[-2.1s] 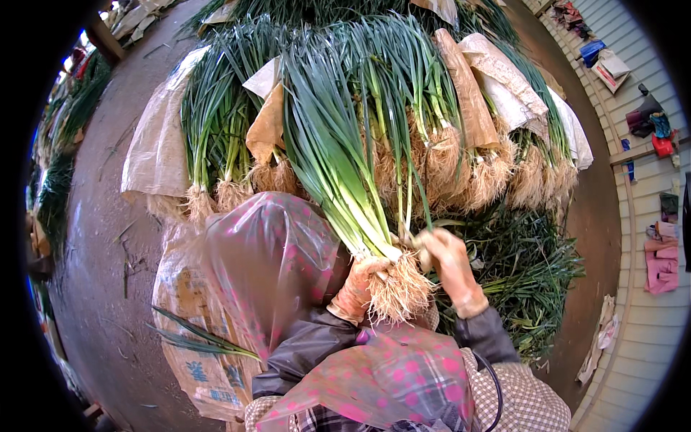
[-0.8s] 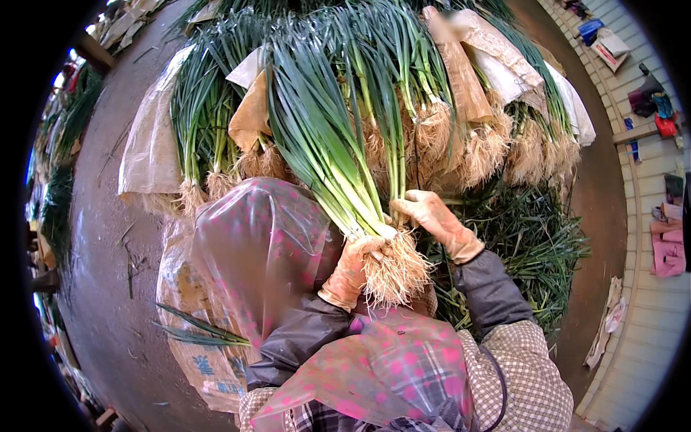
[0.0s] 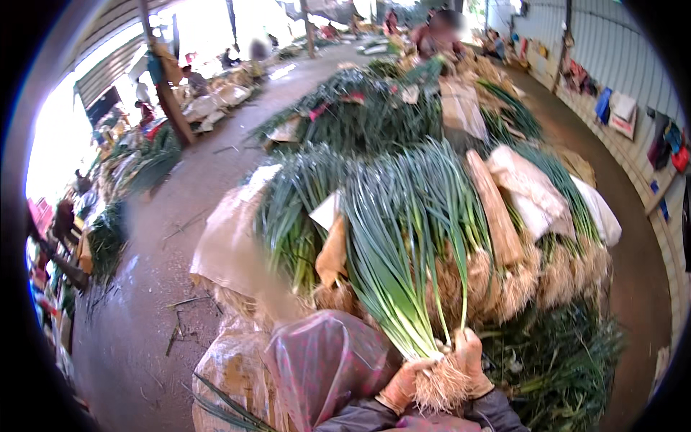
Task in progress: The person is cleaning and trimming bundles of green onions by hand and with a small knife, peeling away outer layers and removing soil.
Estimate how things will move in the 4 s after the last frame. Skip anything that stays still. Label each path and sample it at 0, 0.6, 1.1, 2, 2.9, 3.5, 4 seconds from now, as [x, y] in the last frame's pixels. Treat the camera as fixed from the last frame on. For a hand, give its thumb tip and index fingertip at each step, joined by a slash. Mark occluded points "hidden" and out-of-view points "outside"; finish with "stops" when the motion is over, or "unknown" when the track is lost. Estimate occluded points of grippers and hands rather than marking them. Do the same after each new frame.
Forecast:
bunch of green onions: [397, 297] [404, 296] [404, 302] [400, 308] [410, 310] [394, 304] [398, 302]
single green onion: [462, 270] [453, 281] [433, 291] [436, 300] [440, 297] hidden hidden
pair of green onions: hidden hidden hidden hidden hidden [426, 238] [445, 279]
left hand: [432, 360]/[442, 346] [433, 361]/[441, 351] [436, 362]/[445, 352] [417, 363]/[430, 350] [433, 368]/[442, 366] [407, 367]/[426, 348] [423, 360]/[435, 347]
right hand: [458, 330]/[454, 337] [457, 348]/[447, 349] [444, 351]/[441, 346] [437, 338]/[425, 342] [435, 335]/[438, 323] [435, 287]/[444, 293] [441, 309]/[458, 307]

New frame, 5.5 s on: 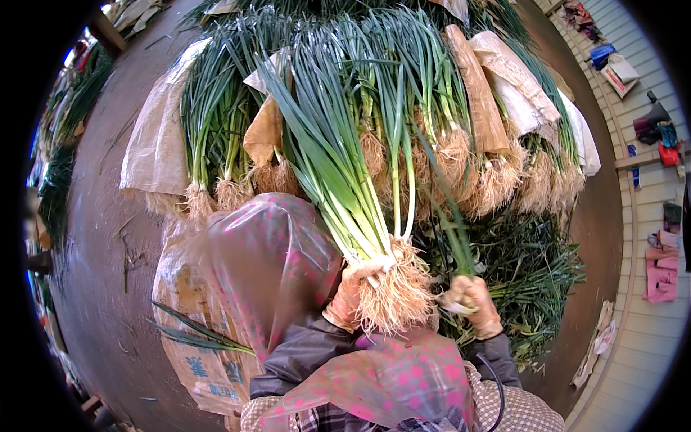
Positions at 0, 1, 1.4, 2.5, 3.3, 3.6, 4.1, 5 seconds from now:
bunch of green onions: [343, 194] [358, 202] [357, 201] [330, 191] [322, 175] [349, 180] [350, 183] [345, 192]
pair of green onions: [403, 173] [422, 186] [411, 179] hidden hidden hidden hidden hidden
single green onion: hidden hidden hidden hidden [433, 106] [422, 119] [404, 120] [398, 179]
left hand: [373, 265]/[389, 247] [392, 275]/[406, 257] [384, 277]/[398, 269] [317, 285]/[368, 241] [323, 280]/[364, 226] [369, 268]/[394, 232] [384, 265]/[401, 232] [369, 268]/[393, 235]
right hand: [459, 279]/[456, 292] [442, 241]/[423, 223] [412, 227]/[397, 226] [516, 182]/[506, 179] [496, 189]/[486, 194] [476, 207]/[477, 205] [400, 163]/[418, 164] [529, 217]/[509, 217]

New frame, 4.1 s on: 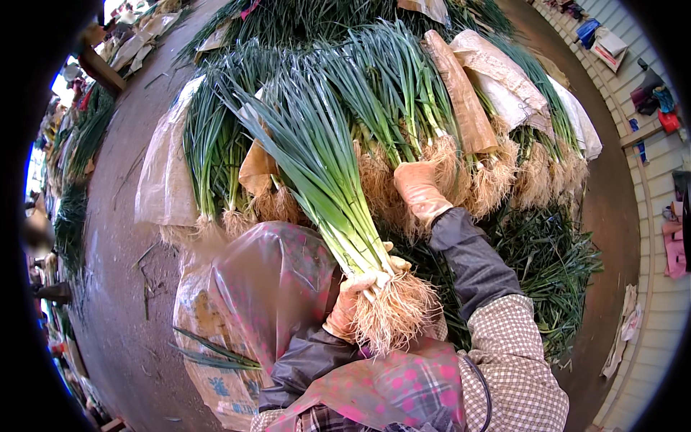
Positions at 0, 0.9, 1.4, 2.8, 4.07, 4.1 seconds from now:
single green onion: [387, 135] [377, 196] [380, 190] [398, 190] hidden hidden
left hand: [371, 279]/[390, 245] [357, 283]/[381, 249] [362, 283]/[382, 254] stops
right hand: [389, 178]/[407, 176] [522, 211]/[502, 215] [380, 182]/[373, 203] [460, 312]/[463, 299] [379, 196]/[394, 198] [376, 194]/[393, 195]

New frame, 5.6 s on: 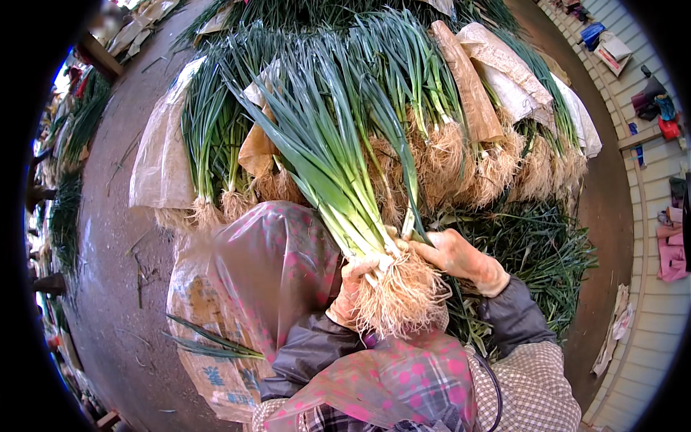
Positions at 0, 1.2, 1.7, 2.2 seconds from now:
bunch of green onions: [340, 194] [339, 198] [335, 204] [333, 209]
left hand: [372, 257]/[394, 229] [367, 289]/[392, 254] [375, 281]/[395, 254] [366, 285]/[389, 247]
right hand: [412, 255]/[408, 244] [434, 63]/[430, 66] [396, 222]/[405, 231] [432, 198]/[432, 212]

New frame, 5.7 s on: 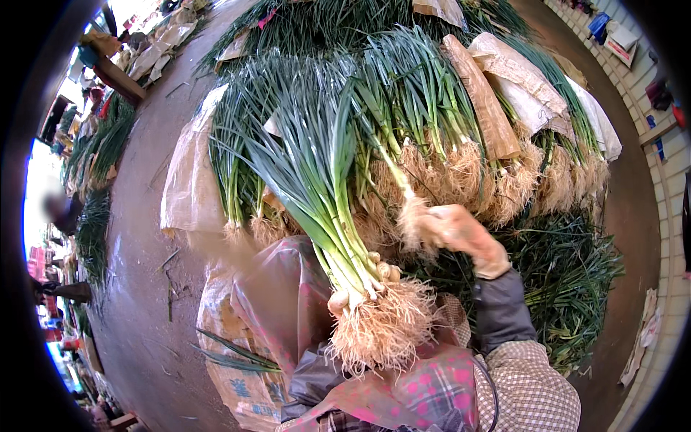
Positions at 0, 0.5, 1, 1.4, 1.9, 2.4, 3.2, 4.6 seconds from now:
single green onion: [380, 146] [389, 166] [397, 184] [395, 192] [393, 202] hidden hidden [403, 210]
right hand: [415, 227]/[414, 233] [426, 230]/[425, 251] [405, 192]/[421, 202] [490, 215]/[484, 208] [408, 199]/[404, 210] [487, 280]/[494, 269] [482, 302]/[489, 282] [458, 283]/[458, 272]

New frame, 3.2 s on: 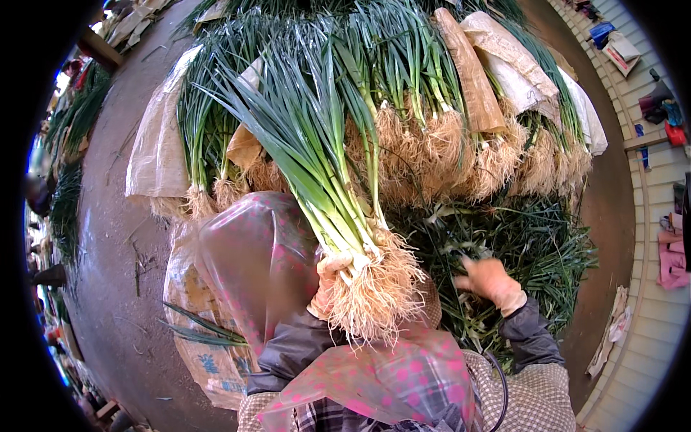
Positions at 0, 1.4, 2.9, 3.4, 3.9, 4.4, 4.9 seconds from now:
single green onion: hidden hidden [399, 133] [398, 157] [397, 153] [417, 160] [403, 145]
right hand: [453, 278]/[460, 257] [429, 256]/[429, 244] [385, 207]/[393, 213] [455, 225]/[466, 218] [400, 158]/[389, 173] [438, 256]/[431, 272] [393, 232]/[392, 233]

